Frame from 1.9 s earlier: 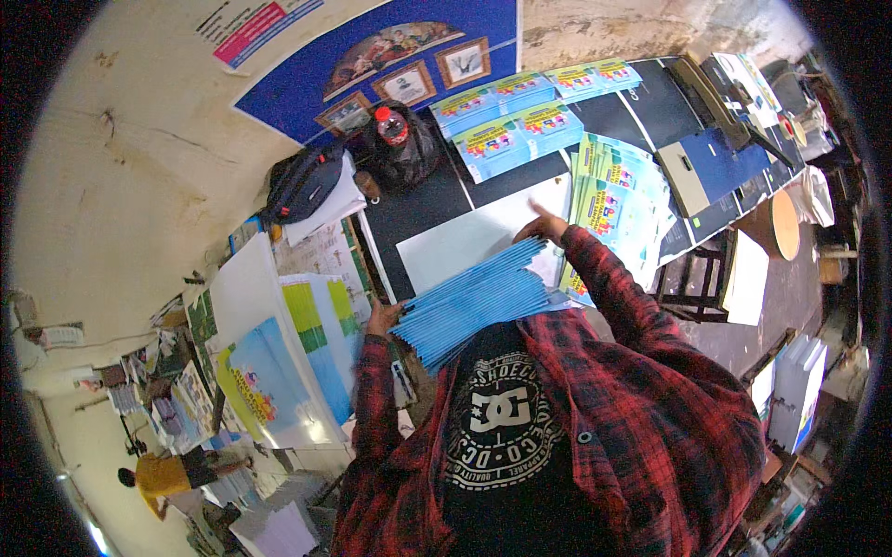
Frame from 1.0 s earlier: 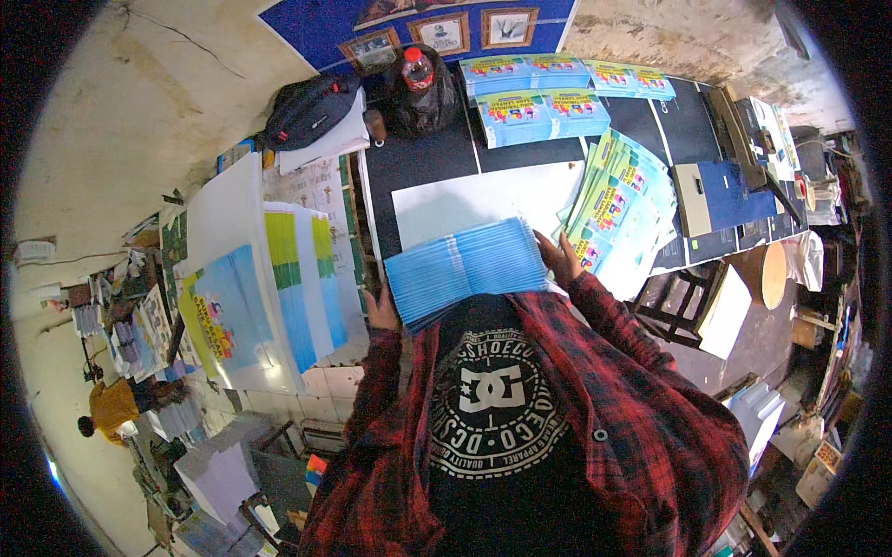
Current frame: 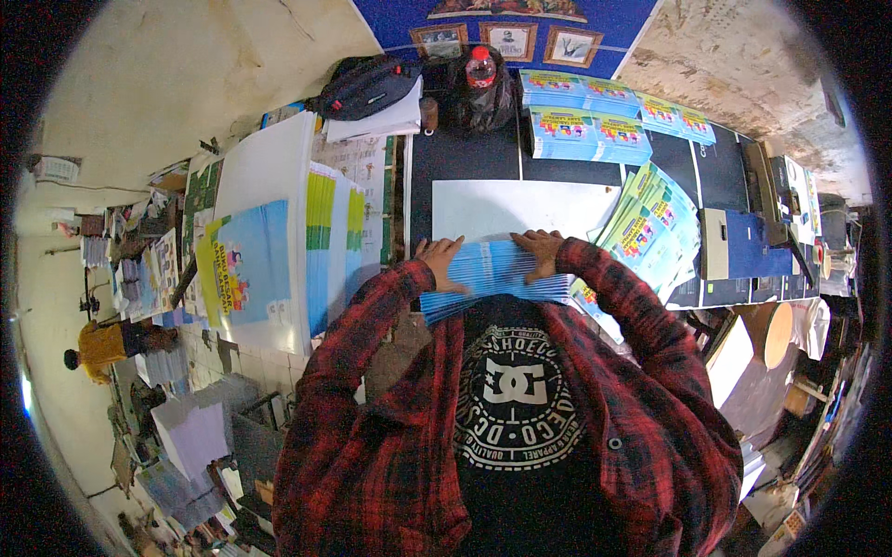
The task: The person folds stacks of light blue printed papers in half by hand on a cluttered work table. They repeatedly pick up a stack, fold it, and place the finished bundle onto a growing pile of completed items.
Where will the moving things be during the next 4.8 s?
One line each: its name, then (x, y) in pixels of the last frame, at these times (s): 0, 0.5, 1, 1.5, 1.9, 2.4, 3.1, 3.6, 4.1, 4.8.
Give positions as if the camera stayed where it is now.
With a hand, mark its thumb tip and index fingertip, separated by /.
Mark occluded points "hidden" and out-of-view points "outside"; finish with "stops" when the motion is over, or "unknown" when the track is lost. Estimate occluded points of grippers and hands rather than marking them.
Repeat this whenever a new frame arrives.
stack of folded light blue booklets: (493, 272) (491, 269) (480, 252) (484, 257) (489, 246) (492, 246) (491, 234) (494, 250) (495, 249) (502, 249)
left hand: (462, 285)/(461, 241) (455, 291)/(461, 241) (511, 270)/(482, 208) (482, 261)/(446, 222) (500, 280)/(501, 219) (501, 278)/(489, 217) (490, 253)/(487, 226) (476, 274)/(469, 235) stops
right hand: (526, 285)/(514, 235) (533, 287)/(516, 234) (530, 284)/(520, 220) (530, 285)/(521, 222) (528, 270)/(523, 230) (512, 279)/(509, 213) (507, 250)/(504, 223) (528, 264)/(526, 229) (530, 265)/(527, 232) (547, 262)/(547, 229)

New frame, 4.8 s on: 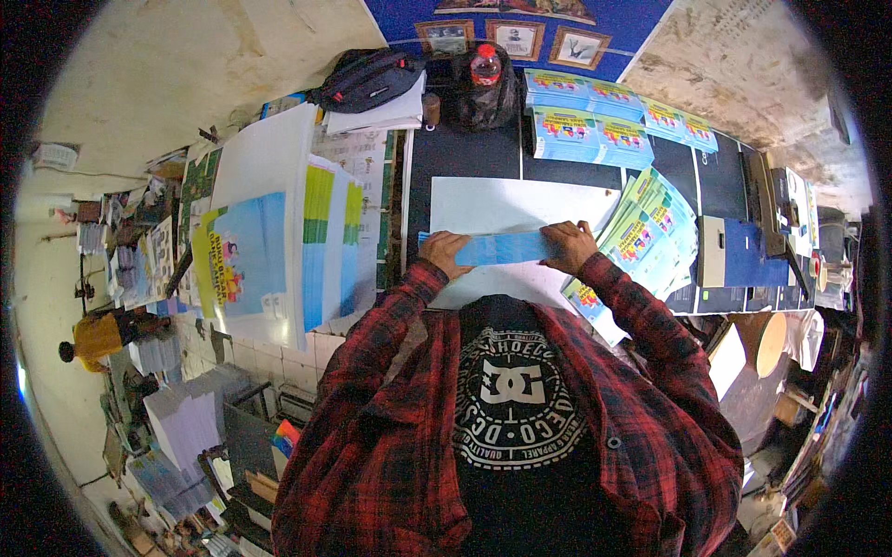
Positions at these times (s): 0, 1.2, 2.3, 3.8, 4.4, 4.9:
stack of folded light blue booklets: (499, 248) (494, 253) (492, 253) (490, 227) (497, 242) (498, 235)
left hand: (470, 266)/(468, 238) (438, 275)/(437, 243) (430, 275)/(433, 243) (438, 252)/(416, 218) (456, 264)/(416, 215) (458, 263)/(428, 215)
right hand: (544, 263)/(545, 230) (556, 264)/(555, 233) (564, 262)/(558, 232) (547, 244)/(561, 211) (552, 262)/(573, 209) (548, 251)/(567, 209)

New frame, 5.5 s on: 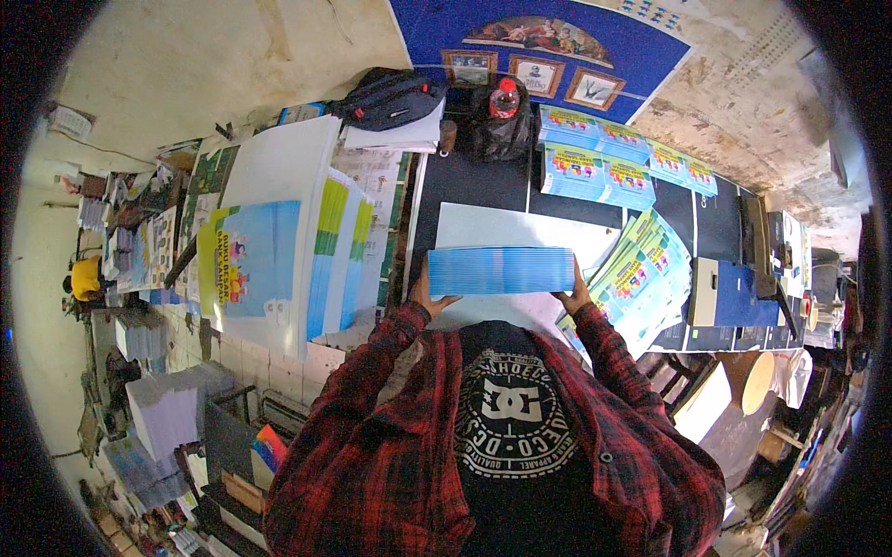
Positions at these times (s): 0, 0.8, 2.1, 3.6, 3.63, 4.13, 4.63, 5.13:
left hand: (460, 296)/(432, 252) (445, 294)/(439, 245) (467, 285)/(464, 252) (452, 294)/(430, 249) stops
right hand: (549, 290)/(573, 251) (550, 290)/(568, 246) (527, 287)/(529, 255) (553, 296)/(568, 249) (552, 297)/(569, 250) stops

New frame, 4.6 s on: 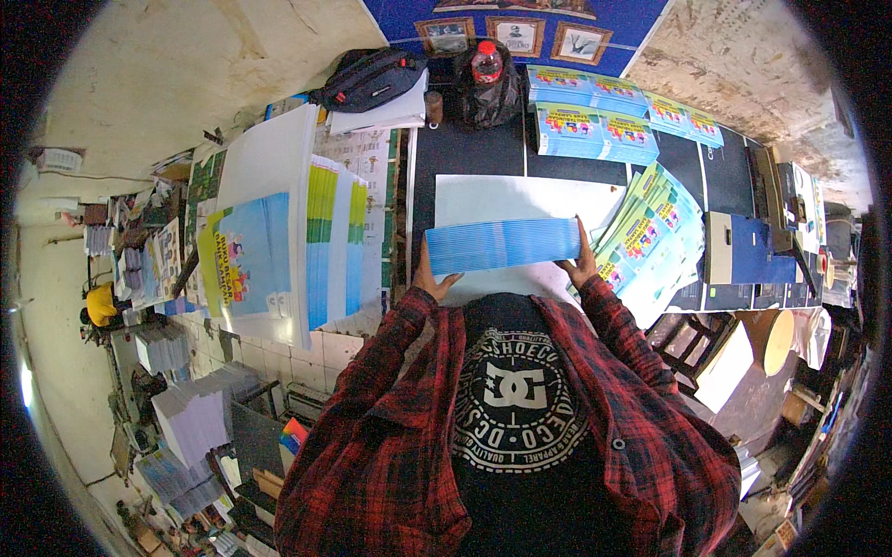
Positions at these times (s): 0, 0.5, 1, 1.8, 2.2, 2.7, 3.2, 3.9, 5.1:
stack of folded light blue booklets: (502, 244) (502, 242) (502, 240) (502, 241) (502, 241) (500, 241) (502, 241) (505, 239) (545, 159)
left hand: (461, 273)/(428, 232) (461, 271)/(425, 230) (464, 270)/(427, 229) (464, 270)/(429, 231) (458, 271)/(427, 230) (462, 272)/(428, 230) (462, 275)/(426, 227) (456, 264)/(424, 224) (409, 209)/(372, 169)
right hand: (554, 260)/(579, 215) (559, 259)/(580, 214) (556, 258)/(580, 215) (559, 257)/(578, 214) (550, 258)/(574, 215) (554, 261)/(575, 216) (557, 263)/(574, 217) (559, 253)/(579, 212) (554, 192)/(571, 171)

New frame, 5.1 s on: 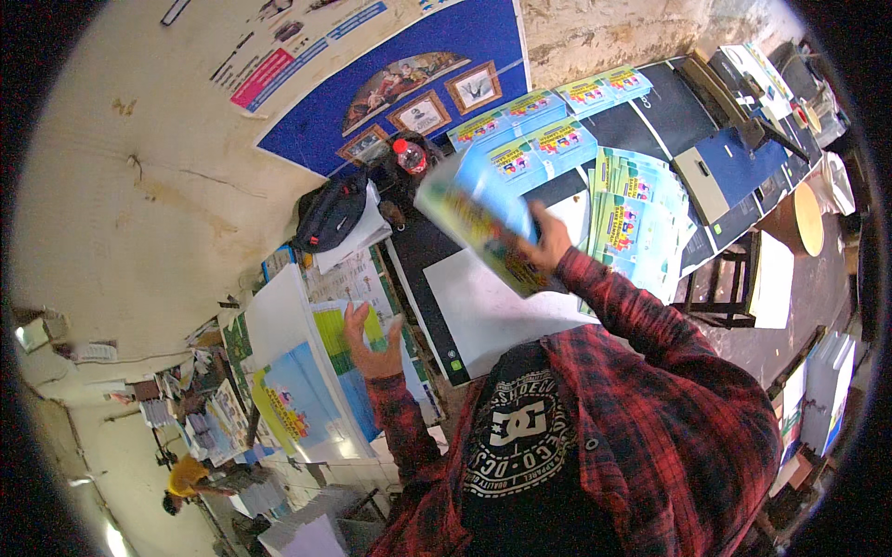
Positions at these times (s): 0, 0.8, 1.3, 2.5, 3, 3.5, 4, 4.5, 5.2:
stack of folded light blue booklets: (486, 223) (540, 140) (550, 203) stops
stack of blue and green printed sheets: (634, 226) (634, 226) (634, 226) (627, 263) (620, 336) (595, 308) (597, 281) (600, 266) (614, 293)
left hand: (401, 320)/(357, 302) (433, 329)/(420, 317) (447, 332)/(435, 317) (605, 305)/(599, 309) (582, 359)/(576, 349) (549, 358)/(531, 348) (468, 352)/(477, 318) (519, 277)/(532, 277) (549, 284)/(552, 284)
right hand: (515, 240)/(523, 212) (554, 144)/(553, 146) (556, 203)/(563, 215) (637, 197)/(650, 198) (638, 277)/(654, 262) (651, 299)/(632, 255) (607, 300)/(586, 272) (634, 210)/(608, 214) (625, 242)/(614, 247)

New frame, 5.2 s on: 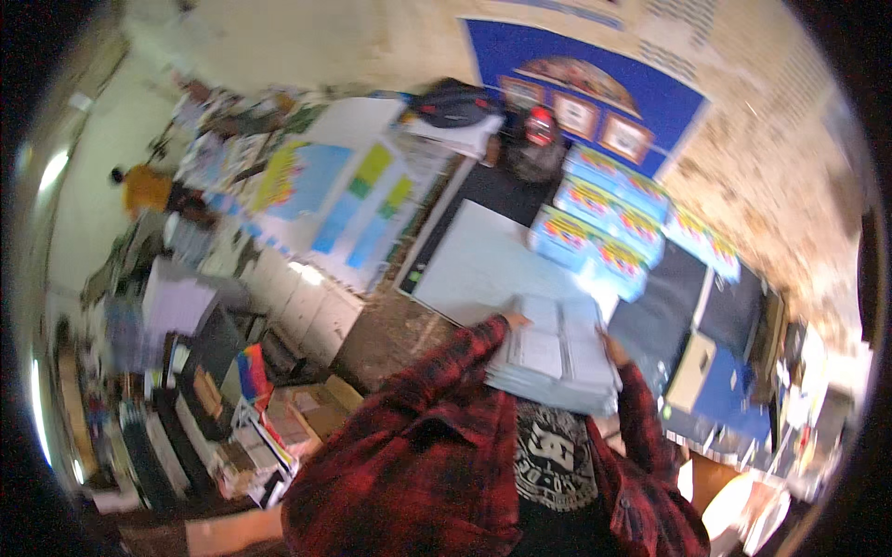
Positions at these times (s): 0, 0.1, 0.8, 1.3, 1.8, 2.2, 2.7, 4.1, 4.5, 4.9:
stack of blue and green printed sheets: (557, 351) (549, 353) (529, 278) (545, 317) (548, 335) (555, 306) (516, 305) (468, 280) (463, 281) (463, 285)
left hand: (527, 301)/(530, 307) (519, 303)/(521, 307) (497, 297)/(476, 274) (514, 327)/(495, 313) (508, 350)/(493, 322) (499, 323)/(493, 306) (540, 377)/(519, 328) (462, 275)/(466, 276) (463, 285)/(459, 283) (458, 291)/(458, 286)
right hand: (601, 338)/(592, 335) (583, 342)/(575, 334) (564, 288)/(572, 274) (573, 329)/(580, 309) (566, 348)/(574, 329) (564, 326)/(571, 316) (517, 359)/(536, 322) (489, 289)/(497, 270) (467, 279)/(476, 262) (453, 284)/(469, 258)

